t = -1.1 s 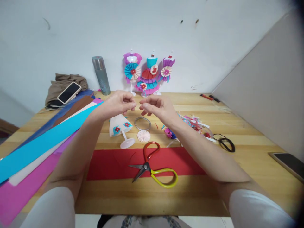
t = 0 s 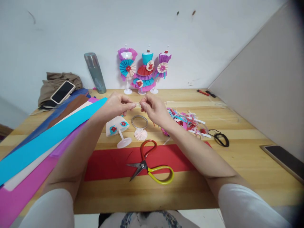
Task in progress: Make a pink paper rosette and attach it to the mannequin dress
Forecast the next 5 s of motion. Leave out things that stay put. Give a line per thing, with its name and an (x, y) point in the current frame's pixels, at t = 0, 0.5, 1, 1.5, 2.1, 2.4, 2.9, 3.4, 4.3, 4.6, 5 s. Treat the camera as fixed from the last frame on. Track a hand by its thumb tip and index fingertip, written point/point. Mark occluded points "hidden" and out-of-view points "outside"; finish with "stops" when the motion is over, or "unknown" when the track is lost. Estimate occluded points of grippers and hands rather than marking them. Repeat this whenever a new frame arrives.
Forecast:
red and yellow handled scissors: (146, 165) (146, 165) (146, 165) (146, 165) (146, 165) (146, 165) (146, 165) (167, 149) (157, 125) stops
thin looped piece of wire: (139, 104) (138, 104) (144, 104) (145, 103) (144, 103) (146, 104) stops
left hand: (139, 105)/(135, 111) (136, 107)/(139, 96) (131, 106)/(135, 97) (140, 107)/(142, 106) (141, 107)/(138, 109) (140, 105)/(136, 107) (141, 105)/(138, 107) (144, 104)/(137, 106) (144, 109)/(142, 110) stops
right hand: (141, 103)/(142, 106) (140, 104)/(142, 109) (145, 100)/(149, 105) (146, 106)/(148, 110) (145, 99)/(146, 104) (152, 140)/(150, 137) (155, 165)/(147, 160) (165, 157)/(149, 141) (147, 128)/(151, 124) (146, 128)/(149, 124) (146, 128)/(155, 129)

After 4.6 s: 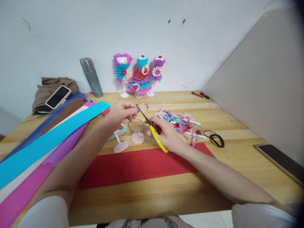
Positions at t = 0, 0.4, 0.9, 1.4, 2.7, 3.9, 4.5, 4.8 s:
red and yellow handled scissors: (152, 127) (153, 126) (146, 135) (145, 138) (143, 137) (154, 172) stops
pale pink pleated paper rosette: (138, 137) (138, 137) (138, 137) (138, 137) (138, 137) (138, 137) (138, 132) (138, 114)
left hand: (140, 111)/(137, 113) (140, 112)/(136, 114) (139, 116)/(137, 118) (143, 116)/(140, 118) (149, 115)/(142, 116) (140, 106)/(136, 110) (137, 104)/(134, 107) (133, 97)/(129, 100)
right hand: (142, 131)/(145, 127) (142, 131)/(151, 132) (137, 141)/(143, 133) (136, 150)/(140, 141) (152, 126)/(138, 148) (160, 174)/(148, 164) (142, 133)/(144, 134) (141, 115)/(144, 118)

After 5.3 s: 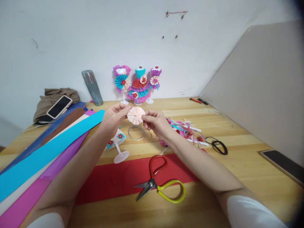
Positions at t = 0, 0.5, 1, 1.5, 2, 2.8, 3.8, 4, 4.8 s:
pale pink pleated paper rosette: (136, 115) (140, 114) (144, 114) (144, 118) (146, 121) (146, 120) (142, 115) (141, 114) (139, 113)
left hand: (134, 107)/(130, 110) (138, 114)/(133, 116) (143, 117)/(138, 119) (143, 118)/(138, 121) (147, 121)/(141, 124) (144, 122)/(141, 126) (147, 119)/(143, 115) (145, 119)/(141, 113) (140, 119)/(133, 108)
right hand: (140, 117)/(142, 119) (141, 116)/(142, 118) (142, 114)/(144, 118) (145, 116)/(146, 108) (145, 119)/(140, 120) (145, 120)/(146, 126) (147, 118)/(148, 123) (153, 112)/(155, 115) (151, 110)/(157, 111)

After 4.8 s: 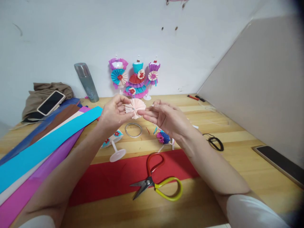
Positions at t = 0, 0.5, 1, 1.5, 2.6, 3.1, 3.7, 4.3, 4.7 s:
pale pink pleated paper rosette: (135, 108) (135, 111) (135, 112) (133, 109) (134, 109) (135, 115) (136, 114) (134, 113) (133, 110)
left hand: (137, 115)/(129, 104) (142, 120)/(137, 111) (143, 119)/(139, 113) (139, 118)/(136, 111) (138, 113)/(135, 110) (139, 119)/(136, 118) (140, 121)/(143, 107) (143, 122)/(140, 117) (142, 118)/(139, 115)

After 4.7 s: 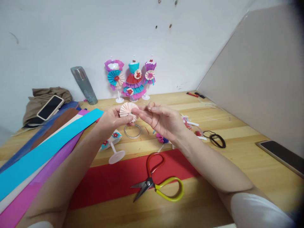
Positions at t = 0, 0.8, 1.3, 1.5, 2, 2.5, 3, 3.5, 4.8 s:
thin looped piece of wire: hidden (142, 110) (142, 111) (138, 113) (133, 112) hidden hidden hidden (136, 105)
pale pink pleated paper rosette: (129, 111) (129, 112) (130, 111) (125, 108) (122, 108) (124, 108) (128, 111) (130, 113) (130, 113)
left hand: (138, 119)/(136, 116) (136, 119)/(133, 114) (137, 119)/(134, 113) (129, 110)/(129, 111) (126, 107)/(123, 113) (129, 107)/(128, 111) (131, 110)/(131, 116) (132, 112)/(132, 118) (134, 117)/(133, 119)
right hand: (147, 109)/(154, 110) (148, 111)/(155, 111) (145, 112)/(150, 114) (143, 113)/(149, 117) (134, 118)/(138, 121) (133, 110)/(135, 113) (134, 114)/(135, 119) stops

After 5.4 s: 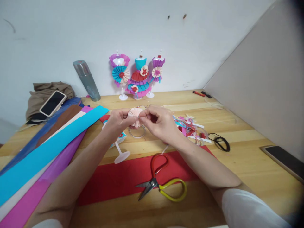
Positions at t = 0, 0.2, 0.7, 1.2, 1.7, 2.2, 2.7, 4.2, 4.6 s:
left hand: (140, 119)/(139, 122) (137, 117)/(138, 118) (141, 122)/(138, 125) (144, 121)/(140, 121) (145, 120)/(141, 118) (141, 120)/(144, 117) (138, 118)/(139, 113) (141, 116)/(135, 122) (139, 114)/(137, 120)
right hand: (142, 117)/(141, 122) (142, 117)/(140, 117) (138, 116)/(137, 108) (140, 114)/(142, 114) (138, 116)/(142, 114) (140, 113)/(145, 111) (139, 114)/(144, 112) (137, 118)/(139, 113) (137, 121)/(135, 109)

